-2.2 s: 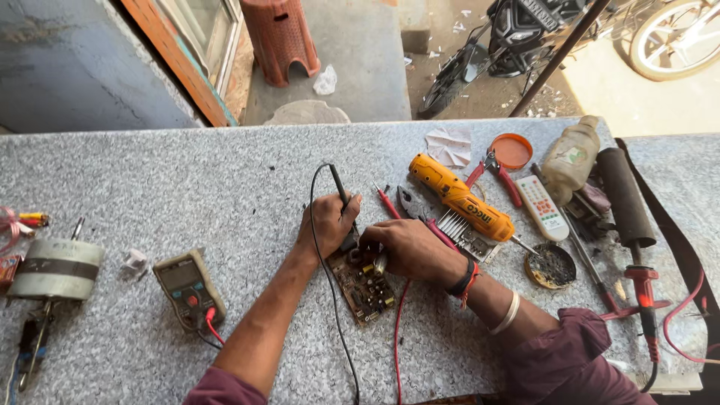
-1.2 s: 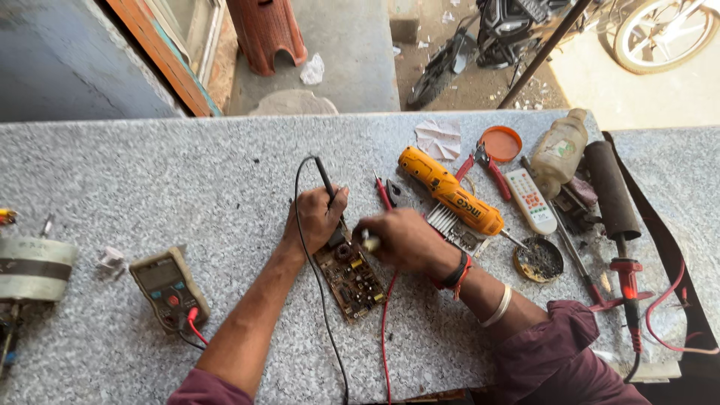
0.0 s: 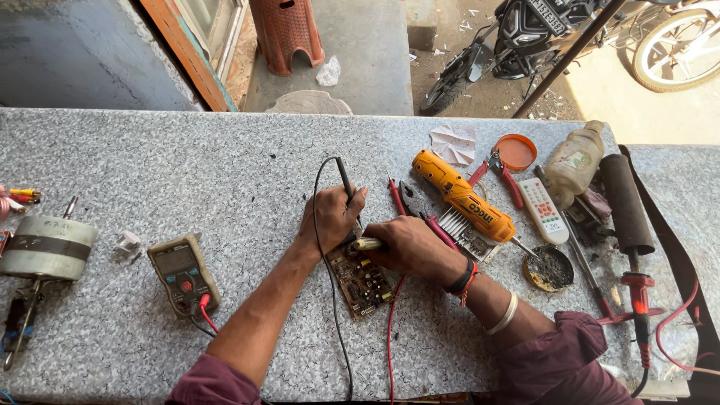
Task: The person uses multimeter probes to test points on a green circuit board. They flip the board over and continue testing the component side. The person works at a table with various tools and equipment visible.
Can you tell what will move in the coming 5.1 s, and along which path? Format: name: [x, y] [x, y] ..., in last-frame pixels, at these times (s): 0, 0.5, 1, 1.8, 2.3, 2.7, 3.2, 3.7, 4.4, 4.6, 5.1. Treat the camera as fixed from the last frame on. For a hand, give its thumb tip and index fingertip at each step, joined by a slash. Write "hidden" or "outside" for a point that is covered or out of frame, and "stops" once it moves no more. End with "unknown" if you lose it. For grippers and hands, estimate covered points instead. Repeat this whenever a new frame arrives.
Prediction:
green and brown circuit board: [359, 273] [361, 274] [364, 272] [368, 274] [369, 275] stops
black multimeter probe: [348, 187] [353, 188] [357, 183] [361, 182] [362, 182] stops
yellowish tester screwdriver: [360, 244] [378, 222] [404, 197] [402, 213] [404, 219] [411, 215] [411, 219] [411, 218] [412, 218] [412, 217] [405, 226]
left hand: [365, 189]/[348, 212] [372, 192]/[356, 208] [377, 191]/[361, 205] [382, 192]/[365, 210] stops
right hand: [367, 256]/[368, 243] [382, 236]/[378, 231] [385, 207]/[381, 218] [383, 230]/[385, 228] [383, 234]/[382, 231] [398, 220]/[392, 220] [398, 231]/[394, 234] [398, 229]/[393, 233] [396, 228]/[392, 229] [394, 225]/[390, 227] [384, 241]/[379, 239]

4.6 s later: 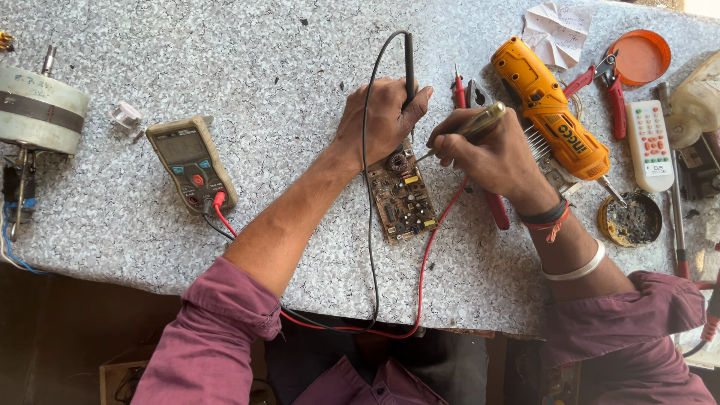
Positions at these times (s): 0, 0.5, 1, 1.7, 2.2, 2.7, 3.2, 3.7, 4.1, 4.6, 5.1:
green and brown circuit board: [399, 191] [404, 190] [406, 189] [404, 189] [401, 184] [400, 184] [406, 170] [403, 160] [412, 158] [416, 156] [391, 149]
black multimeter probe: [409, 77] [415, 76] [417, 76] [416, 76] [385, 53] [380, 57] [360, 51] [349, 60] [353, 65] [361, 79] [326, 60]
yellowish tester screwdriver: [465, 132] [455, 142] [440, 162] [444, 156] [445, 156] [426, 168] [442, 143] [436, 133] [437, 131] [441, 128] [437, 138]
left hand: [434, 93]/[405, 115] [437, 92]/[407, 116] [438, 92]/[411, 111] [437, 92]/[409, 114] [411, 62]/[392, 94] [406, 58]/[389, 86] [384, 49]/[382, 85] [363, 46]/[379, 85] [370, 54]/[383, 96] [382, 69]/[387, 111] [340, 44]/[362, 83]
right hand: [441, 139]/[434, 140] [427, 157]/[419, 153] [421, 178]/[408, 166] [421, 169]/[412, 160] [418, 155]/[405, 142] [394, 179]/[400, 154] [403, 163]/[421, 133] [405, 150]/[417, 125] [408, 149]/[417, 124] [414, 145]/[423, 121] [413, 184]/[403, 128]

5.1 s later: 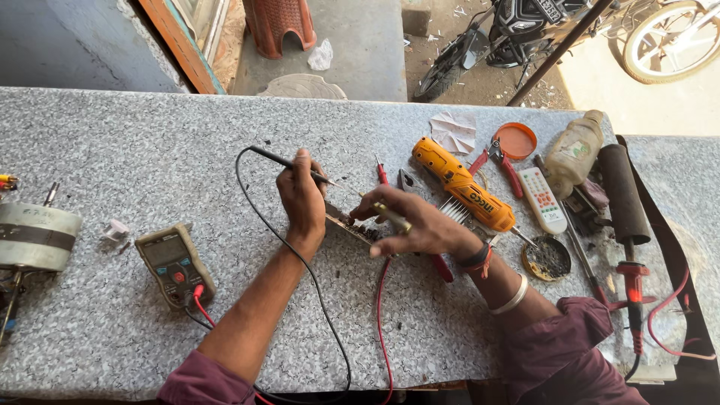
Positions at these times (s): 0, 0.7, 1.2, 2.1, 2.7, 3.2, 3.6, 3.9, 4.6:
green and brown circuit board: [352, 228] [373, 211] [373, 212] [377, 213] [380, 219] [369, 254] [375, 251] [368, 253] [367, 255]
black multimeter probe: [289, 165] [305, 158] [303, 162] [318, 161] [322, 160] [347, 159] [341, 155] [342, 150] [347, 151]
yellowish tester screwdriver: [387, 214] [415, 192] [410, 195] [417, 202] [430, 203] [421, 207] [407, 220] [404, 223] [402, 226]
left hand: [300, 153]/[321, 178] [324, 153]/[337, 176] [310, 154]/[339, 179] [341, 154]/[346, 179] [346, 153]/[349, 181] [372, 171]/[359, 195] [357, 159]/[350, 180] [361, 163]/[347, 183] [364, 165]/[353, 181]
right hand: [373, 255]/[359, 210] [397, 198]/[394, 186] [400, 200]/[395, 183] [394, 201]/[388, 194] [406, 201]/[398, 201] [400, 206]/[390, 206] [388, 226]/[379, 214] [384, 229]/[374, 218] [384, 231]/[371, 222]

